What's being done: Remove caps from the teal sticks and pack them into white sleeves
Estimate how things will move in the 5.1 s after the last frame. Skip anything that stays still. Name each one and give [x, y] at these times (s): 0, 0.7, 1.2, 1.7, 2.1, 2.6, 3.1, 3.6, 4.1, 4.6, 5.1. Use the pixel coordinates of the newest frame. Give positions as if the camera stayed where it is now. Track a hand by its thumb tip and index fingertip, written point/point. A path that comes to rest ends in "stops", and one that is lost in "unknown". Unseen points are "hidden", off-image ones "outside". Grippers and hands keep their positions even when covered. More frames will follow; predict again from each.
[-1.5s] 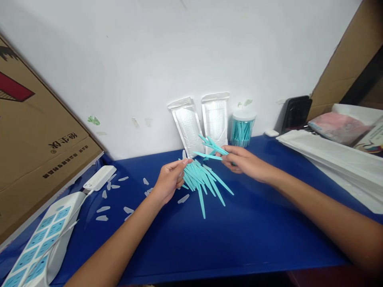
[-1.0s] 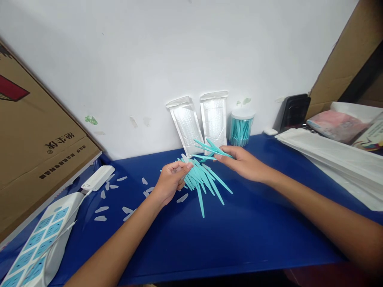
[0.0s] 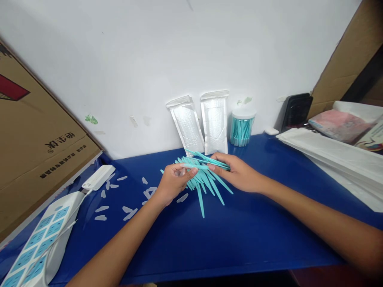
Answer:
bunch of teal sticks: [209, 162] [211, 160] [212, 156] [212, 155] [212, 156] [212, 156] [212, 158] [212, 158] [213, 159] [211, 163] [221, 152]
left hand: [198, 169]/[196, 173] [191, 163]/[189, 170] [187, 160]/[189, 169] [186, 170]/[183, 177] [189, 187]/[187, 185] [182, 158]/[185, 164] [183, 157]/[185, 164] [188, 162]/[191, 157] [191, 166]/[191, 173] [193, 165]/[193, 177] [178, 159]/[177, 169]
right hand: [210, 165]/[212, 171] [211, 163]/[213, 170] [213, 158]/[216, 166] [214, 159]/[218, 165] [214, 159]/[217, 166] [214, 160]/[219, 168] [213, 161]/[221, 168] [213, 159]/[221, 168] [214, 162]/[220, 169] [211, 169]/[217, 174] [222, 153]/[229, 160]

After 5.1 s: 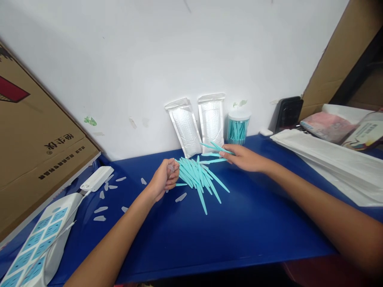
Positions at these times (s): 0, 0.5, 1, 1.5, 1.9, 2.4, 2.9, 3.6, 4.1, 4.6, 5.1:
bunch of teal sticks: [218, 152] [219, 151] [215, 154] [214, 161] [213, 160] [212, 170] [212, 175] [211, 169] [212, 171] [212, 174] [213, 175]
left hand: [176, 160]/[176, 170] [183, 159]/[177, 173] [187, 164]/[189, 174] [186, 164]/[188, 173] [185, 162]/[187, 168] [186, 163]/[184, 157] [191, 169]/[189, 164] [186, 166]/[192, 164] [193, 169]/[193, 180] [195, 170]/[194, 177] [196, 172]/[194, 178]
right hand: [218, 154]/[225, 160] [222, 153]/[231, 158] [220, 155]/[221, 162] [218, 162]/[221, 169] [216, 161]/[214, 169] [216, 171]/[220, 178] [217, 177]/[220, 185] [215, 167]/[220, 174] [215, 171]/[223, 179] [216, 174]/[216, 183] [216, 176]/[213, 185]

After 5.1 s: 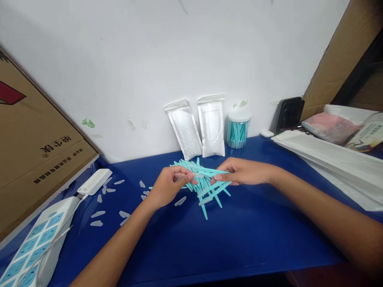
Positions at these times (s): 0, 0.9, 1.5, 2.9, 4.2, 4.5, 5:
bunch of teal sticks: [213, 179] [214, 180] [212, 182] [243, 168] stops
left hand: [196, 176]/[194, 181] [193, 174]/[195, 179] [197, 172]/[197, 179] [174, 159]/[176, 159] stops
right hand: [216, 180]/[214, 188] [216, 182]/[215, 190] [213, 180]/[217, 191] [196, 175]/[207, 172] [212, 166]/[216, 168] [210, 170]/[216, 168] [210, 166]/[212, 167]

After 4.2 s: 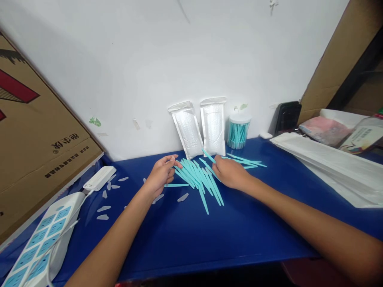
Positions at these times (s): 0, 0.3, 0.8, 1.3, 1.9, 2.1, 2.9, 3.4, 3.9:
bunch of teal sticks: [198, 175] [198, 175] [198, 175] [192, 172] [197, 152] [206, 150] [216, 146] [212, 153] [212, 153]
left hand: [178, 156]/[179, 156] [178, 156]/[179, 157] [177, 155]/[178, 157] [172, 153]/[173, 155] [174, 154]/[175, 158] [179, 156]/[180, 161] [194, 173]/[191, 179] [186, 161]/[187, 168] [186, 162]/[185, 170]
right hand: [214, 165]/[217, 167] [211, 168]/[217, 167] [211, 165]/[213, 165] [188, 177]/[196, 175] [202, 157]/[205, 164] [213, 155]/[217, 161] [219, 150]/[224, 158] [215, 157]/[219, 164] [217, 157]/[222, 163]

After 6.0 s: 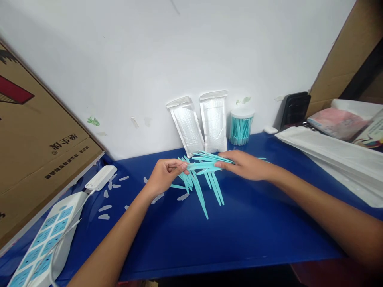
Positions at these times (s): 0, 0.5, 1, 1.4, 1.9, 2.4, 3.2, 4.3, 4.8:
bunch of teal sticks: [211, 161] [213, 153] [213, 154] [213, 155] [214, 154] [213, 154] [212, 155] [214, 151] [214, 150]
left hand: [189, 165]/[189, 172] [173, 174]/[176, 161] [178, 173]/[175, 163] [180, 170]/[182, 168] [197, 181]/[193, 181] [188, 165]/[192, 162] [190, 165]/[190, 164] [186, 184]/[183, 183] [179, 174]/[184, 172]
right hand: [216, 164]/[224, 171] [217, 156]/[221, 164] [217, 156]/[222, 164] [216, 156]/[223, 164] [217, 156]/[222, 164] [216, 156]/[219, 164] [216, 157]/[222, 166] [217, 154]/[223, 161] [217, 153]/[222, 161]

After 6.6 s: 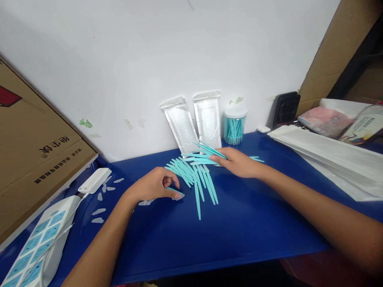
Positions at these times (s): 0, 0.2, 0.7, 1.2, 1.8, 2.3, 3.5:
bunch of teal sticks: [207, 155] [206, 157] [202, 169] [201, 170] [203, 169] [203, 171] [205, 163]
small translucent cap: [178, 197] [181, 197] [171, 159] [178, 163] [181, 166] hidden hidden
left hand: [181, 197]/[176, 190] [187, 202]/[183, 197] [176, 159]/[175, 153] [182, 164]/[181, 162] [188, 169]/[188, 167] [191, 169]/[188, 168] [174, 163]/[173, 166]
right hand: [210, 157]/[218, 164] [210, 158]/[219, 166] [206, 171]/[213, 176] [206, 172]/[207, 175] [206, 167]/[212, 178] [204, 170]/[210, 180] [207, 162]/[210, 172]

